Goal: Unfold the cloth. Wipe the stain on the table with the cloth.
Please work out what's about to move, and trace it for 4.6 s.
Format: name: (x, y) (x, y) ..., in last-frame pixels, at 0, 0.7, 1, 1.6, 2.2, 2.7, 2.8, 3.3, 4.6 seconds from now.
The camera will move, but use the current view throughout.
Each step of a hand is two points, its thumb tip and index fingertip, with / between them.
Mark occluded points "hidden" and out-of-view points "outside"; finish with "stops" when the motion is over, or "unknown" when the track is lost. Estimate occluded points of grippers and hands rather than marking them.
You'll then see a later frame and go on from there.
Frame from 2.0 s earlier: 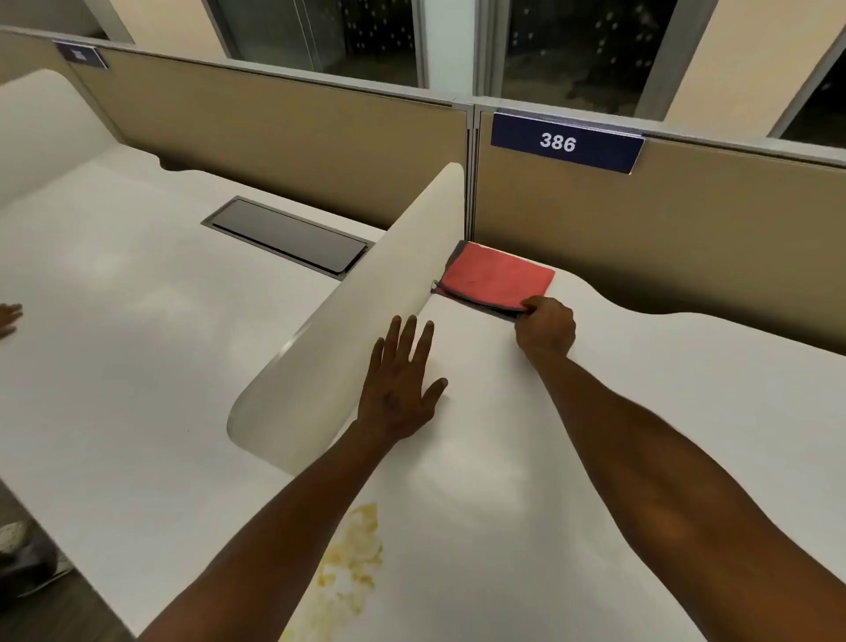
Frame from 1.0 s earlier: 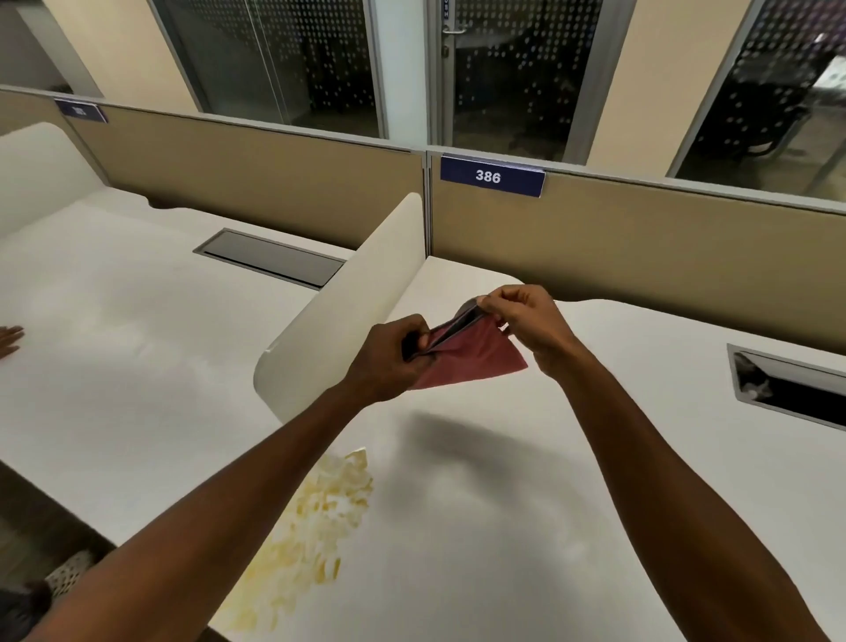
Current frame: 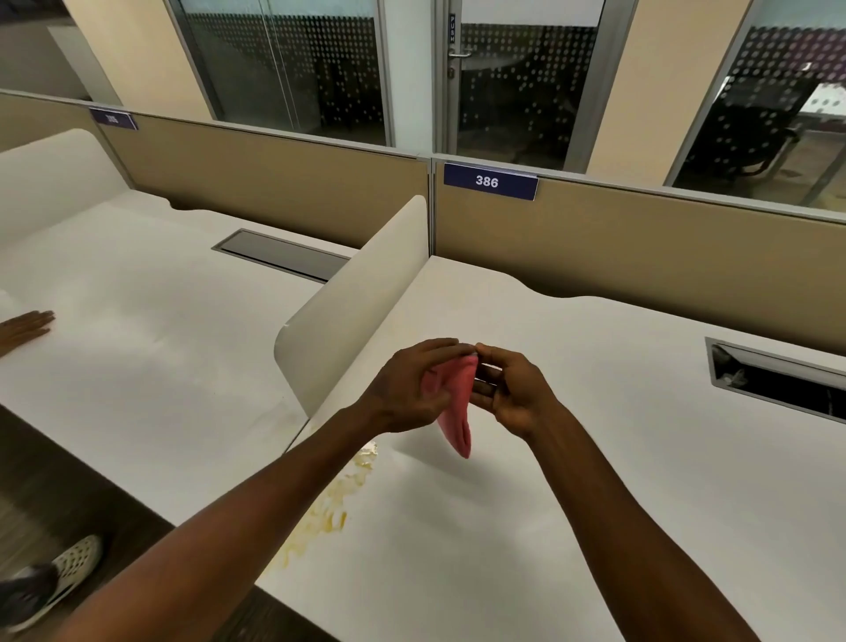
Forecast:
red cloth with gray trim: (455, 394) (450, 390) (489, 362) (408, 458) (407, 439) (388, 466) (401, 465) (346, 485) (330, 514)
left hand: (451, 389)/(468, 347) (392, 379)/(387, 378) (435, 454)/(422, 446) (432, 524)/(438, 523) (241, 481)/(244, 479) (230, 473)/(234, 452) (236, 475)/(240, 450) (243, 490)/(247, 462) (244, 491)/(252, 458)
right hand: (474, 352)/(461, 354) (509, 339)/(496, 339) (541, 283)/(530, 282) (352, 384)/(349, 391) (366, 453)/(364, 418) (355, 484)/(351, 451) (370, 477)/(364, 446) (317, 486)/(317, 455) (297, 518)/(309, 475)

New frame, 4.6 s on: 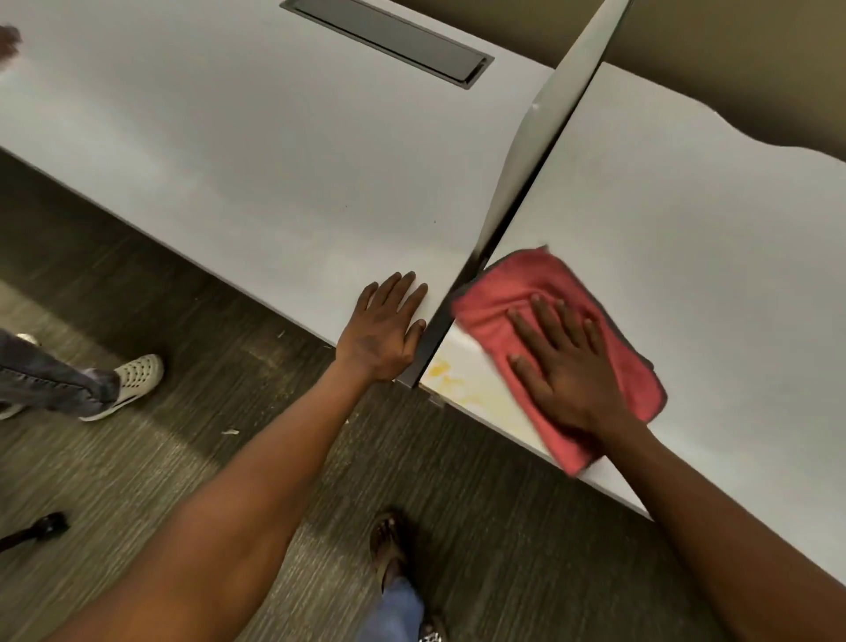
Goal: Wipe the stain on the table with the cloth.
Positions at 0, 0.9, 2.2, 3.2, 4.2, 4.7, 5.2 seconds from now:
red cloth with gray trim: (559, 355) (515, 372) (547, 294) (506, 340) (528, 282) (516, 307) (502, 341)
left hand: (419, 320)/(417, 286) (415, 320)/(418, 284) (429, 308)/(433, 270) stops
right hand: (519, 355)/(516, 311) (462, 365)/(464, 318) (508, 273)/(501, 245) (457, 336)/(446, 309) (484, 275)/(477, 262) (463, 295)/(460, 292) (452, 324)/(443, 318)

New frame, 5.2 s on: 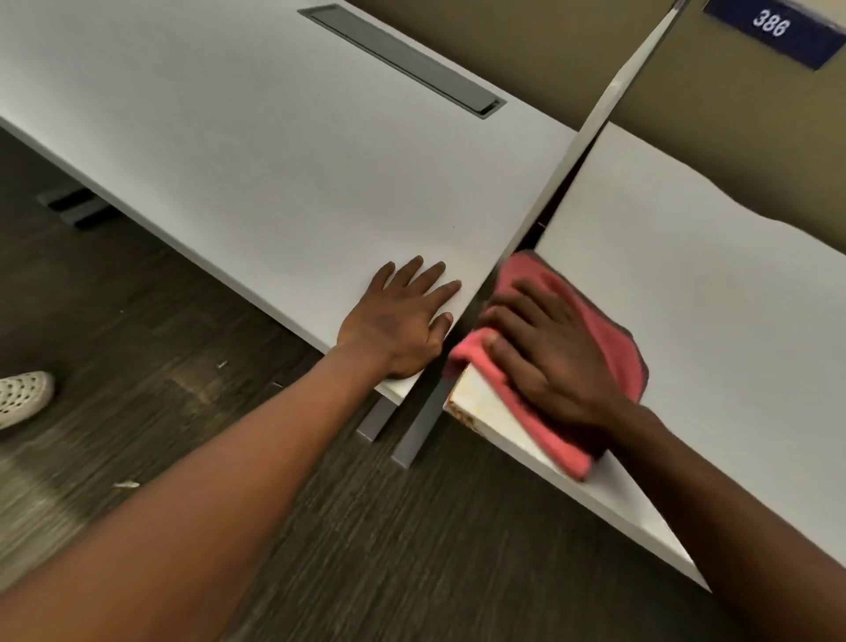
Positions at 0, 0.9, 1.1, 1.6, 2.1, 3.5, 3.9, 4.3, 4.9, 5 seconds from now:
red cloth with gray trim: (555, 360) (540, 357) (528, 359) (532, 348) (529, 350) (505, 410) (507, 409) (537, 407) (549, 415) (547, 414)
right hand: (493, 332)/(473, 328) (483, 329)/(470, 334) (490, 317)/(477, 320) (481, 307)/(472, 321) (469, 314)/(464, 331) (448, 379)/(438, 390) (458, 373)/(443, 372) (501, 467)/(489, 382) stops

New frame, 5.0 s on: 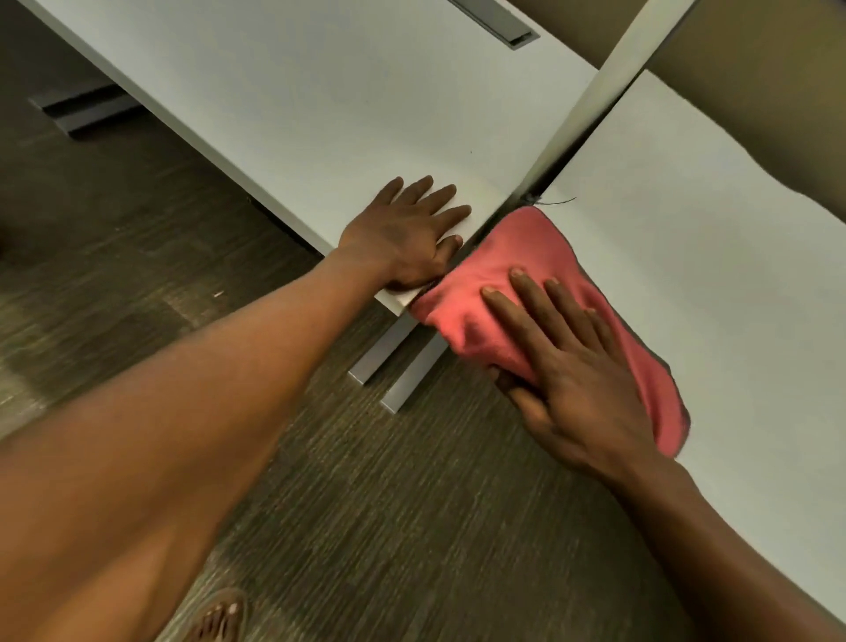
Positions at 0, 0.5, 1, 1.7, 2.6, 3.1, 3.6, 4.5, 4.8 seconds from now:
red cloth with gray trim: (550, 326) (505, 307) (515, 317) (517, 311) (508, 320) (504, 328) (515, 338) (516, 321) (511, 330)
right hand: (493, 374)/(497, 288) (465, 242)/(446, 247) (436, 312)/(422, 293) (441, 325)/(443, 298) (422, 298)/(421, 298) (443, 302)/(430, 280) (470, 340)/(468, 266) (439, 302)/(443, 290) (470, 369)/(445, 288)

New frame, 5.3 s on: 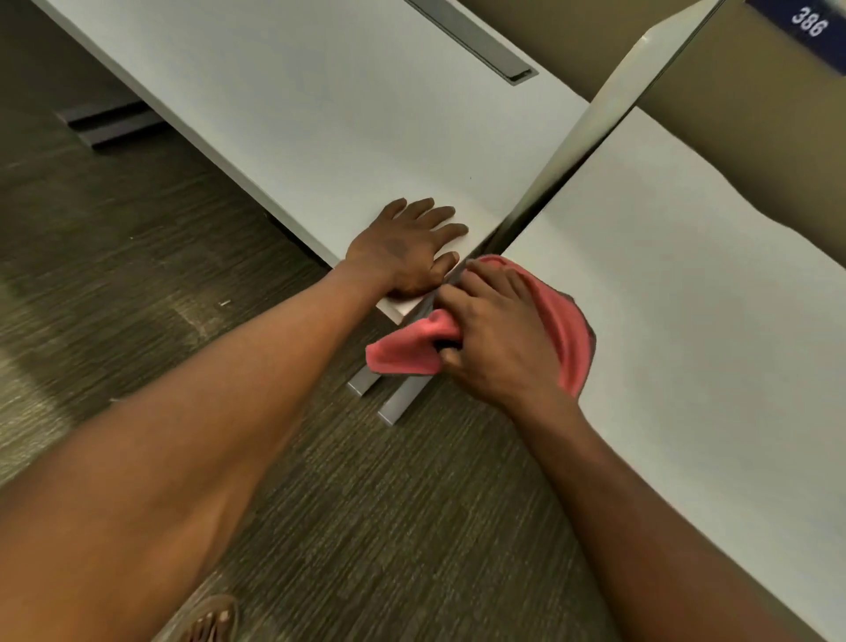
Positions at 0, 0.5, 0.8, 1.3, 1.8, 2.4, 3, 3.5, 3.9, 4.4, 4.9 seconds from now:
red cloth with gray trim: (502, 334) (516, 338) (511, 354) (502, 332) (513, 333) (521, 337) (505, 354) (504, 343) (509, 340) (521, 340) (533, 343)
right hand: (435, 348)/(430, 308) (433, 332)/(466, 255) (462, 366)/(439, 290) (436, 299)/(443, 281) (432, 325)/(455, 274) (442, 329)/(459, 262) (451, 331)/(438, 302) (457, 358)/(438, 307) (432, 307)/(441, 288) (462, 296)/(463, 269) (485, 313)/(492, 259)

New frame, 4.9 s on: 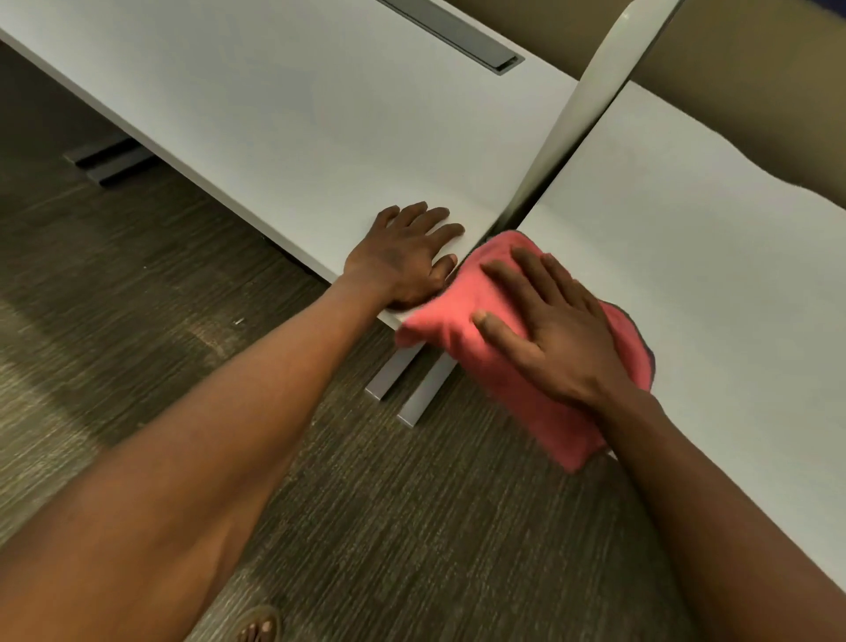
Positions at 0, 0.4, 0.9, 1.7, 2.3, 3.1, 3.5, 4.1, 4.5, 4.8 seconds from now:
red cloth with gray trim: (537, 342) (512, 358) (506, 348) (512, 346) (502, 340) (513, 332) (503, 342) (485, 337) (513, 360) (495, 345)
right hand: (485, 316)/(489, 259) (464, 345)/(447, 306) (448, 341)/(438, 307) (438, 321)/(445, 302) (426, 318)/(430, 316) (468, 299)/(459, 275) (432, 325)/(435, 303) (424, 337)/(404, 306) (461, 370)/(433, 311) (445, 362)/(426, 323)

